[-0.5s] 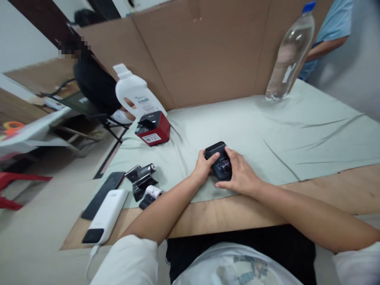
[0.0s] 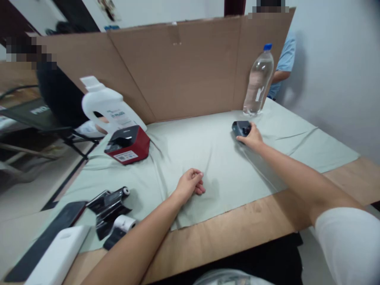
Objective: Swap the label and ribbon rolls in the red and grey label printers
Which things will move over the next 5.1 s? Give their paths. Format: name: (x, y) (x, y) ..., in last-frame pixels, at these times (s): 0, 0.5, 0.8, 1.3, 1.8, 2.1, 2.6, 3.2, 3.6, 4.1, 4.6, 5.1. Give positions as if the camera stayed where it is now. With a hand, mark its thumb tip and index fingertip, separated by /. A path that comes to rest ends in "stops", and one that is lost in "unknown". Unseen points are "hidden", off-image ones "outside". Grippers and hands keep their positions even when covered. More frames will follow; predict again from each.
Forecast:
grey label printer: (241, 130) (262, 123) stops
red label printer with black lid: (128, 145) (128, 145) (128, 145) (131, 148) (161, 143) (198, 158) (196, 164) (202, 167) (201, 167) (201, 169) stops
left hand: (206, 172)/(201, 174) (206, 175)/(204, 177) (213, 192)/(211, 184) (140, 132)/(127, 133) (169, 136)/(156, 133) (210, 158)/(196, 148) (172, 153)/(177, 155) (185, 169)/(184, 156) (183, 172)/(181, 158) (184, 172)/(182, 157) (195, 154)/(195, 147) (204, 163)/(206, 157)
right hand: (237, 139)/(249, 123) (245, 133)/(253, 120) (213, 159)/(216, 147) (211, 161)/(214, 149) (210, 161)/(213, 149) (213, 165)/(215, 151) (218, 166)/(216, 148) (206, 185)/(220, 154) (205, 192)/(196, 177) (206, 191)/(195, 177) (206, 192)/(198, 177) (213, 180)/(212, 164)

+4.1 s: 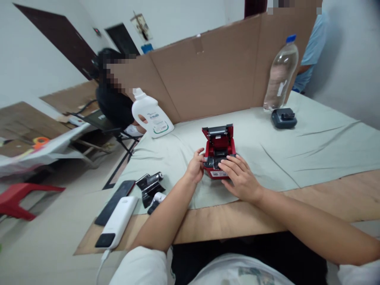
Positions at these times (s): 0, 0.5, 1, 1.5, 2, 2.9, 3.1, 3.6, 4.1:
black ribbon roll with long tail: (151, 192) (151, 192) (151, 192) (151, 192) (151, 192) (193, 192) (217, 148) (218, 152) (218, 157)
black ribbon roll with short tail: (220, 154) (220, 154) (222, 150) (167, 151) (155, 162) (153, 160) stops
left hand: (206, 161)/(204, 149) (215, 145)/(215, 139) (223, 155)/(225, 150) (167, 151)/(170, 147) (151, 161)/(148, 152) (189, 198)/(201, 183) (214, 153)/(223, 145) (219, 142)/(224, 141) (208, 145)/(210, 136)
right hand: (225, 178)/(216, 164) (225, 178)/(218, 165) (231, 168)/(230, 154) (228, 171)/(225, 157) (228, 172)/(225, 157) (227, 174)/(227, 154) (227, 173)/(231, 150) (228, 173)/(226, 155) (227, 175)/(220, 169)

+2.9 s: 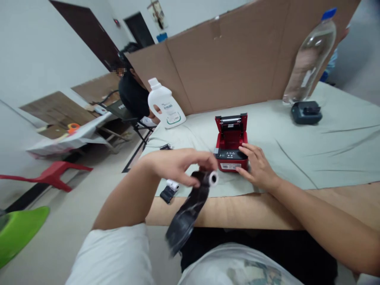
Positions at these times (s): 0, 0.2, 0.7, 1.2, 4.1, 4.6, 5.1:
red label printer with black lid: (232, 151) (232, 152) (231, 152) (231, 150) (179, 125) stops
black ribbon roll with long tail: (203, 180) (229, 141) (230, 145) (230, 150) hidden hidden hidden
left hand: (200, 185)/(212, 173) (226, 145)/(235, 138) (231, 134)/(236, 134) (221, 136)/(222, 128) (165, 120)/(167, 118) (226, 155)/(227, 152) (233, 163)/(234, 162)
right hand: (237, 167)/(239, 147) (238, 167)/(244, 142) (239, 167)/(238, 148) (238, 168)/(231, 161) (233, 174)/(233, 158) (235, 184)/(234, 164) (278, 122)/(294, 108)

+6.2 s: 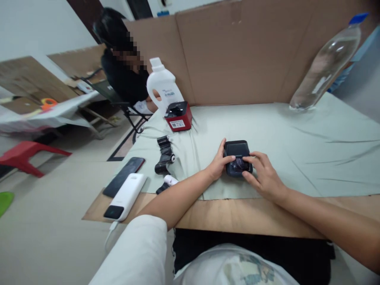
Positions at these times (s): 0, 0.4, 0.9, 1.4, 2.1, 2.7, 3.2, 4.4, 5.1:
grey label printer: (237, 159) (244, 161) (246, 161) (247, 164) (247, 163) (248, 167) stops
black ribbon roll with white core: (167, 158) (167, 158) (167, 158) (167, 158) (167, 158) (167, 158) (167, 158) (166, 154) (248, 157)
glossy purple-black ribbon roll: hidden hidden hidden (246, 160) (246, 160) (247, 159) (251, 159) (183, 167) (183, 167)
left hand: (236, 157)/(224, 139) (238, 160)/(233, 140) (233, 161)/(234, 141) (234, 161)/(234, 142) (232, 161)/(236, 149) (248, 155)/(249, 153) (248, 159)/(249, 155) (165, 158)/(170, 151) (247, 161)/(251, 155)
right hand: (243, 171)/(243, 156) (245, 164)/(253, 144) (247, 164)/(254, 145) (256, 155)/(254, 149) (257, 154)/(250, 145) stops

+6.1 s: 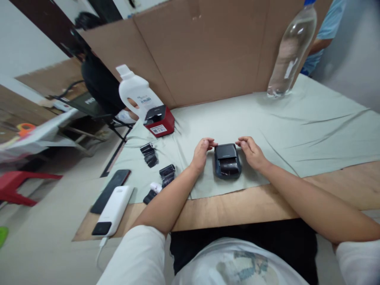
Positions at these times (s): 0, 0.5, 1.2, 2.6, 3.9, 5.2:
grey label printer: (227, 162) (227, 162) (227, 163) (283, 102) (290, 104) (290, 104)
red label printer with black lid: (160, 122) (160, 122) (160, 122) (160, 122) (187, 120) (223, 145)
left hand: (207, 140)/(212, 140) (223, 153)/(223, 142) (224, 158)/(223, 145) (225, 154)/(224, 155) (191, 109)/(181, 112) (209, 143)/(206, 130)
right hand: (241, 142)/(238, 140) (232, 154)/(230, 142) (231, 154)/(231, 142) (279, 104)/(285, 99) (234, 144)/(234, 137) (225, 163)/(231, 125)

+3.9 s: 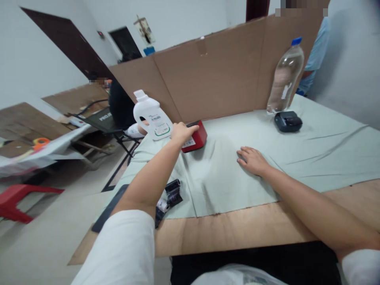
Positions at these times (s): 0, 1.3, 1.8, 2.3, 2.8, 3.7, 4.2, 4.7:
red label printer with black lid: (194, 137) (228, 160) (228, 161) (227, 162) (231, 164) stops
black ribbon roll with long tail: hidden hidden hidden (228, 157) (226, 156) (160, 170) (147, 191) (147, 191)
left hand: (197, 126)/(188, 129) (215, 159)/(211, 146) (213, 166)/(207, 147) (213, 165)/(210, 147) (226, 158)/(230, 153) (162, 169)/(169, 163) (149, 172)/(148, 169) (158, 165)/(158, 158)
right hand: (239, 159)/(238, 152) (231, 179)/(235, 142) (231, 177)/(225, 174) (230, 179)/(226, 174) (248, 158)/(242, 152) (247, 159)/(239, 153) stops

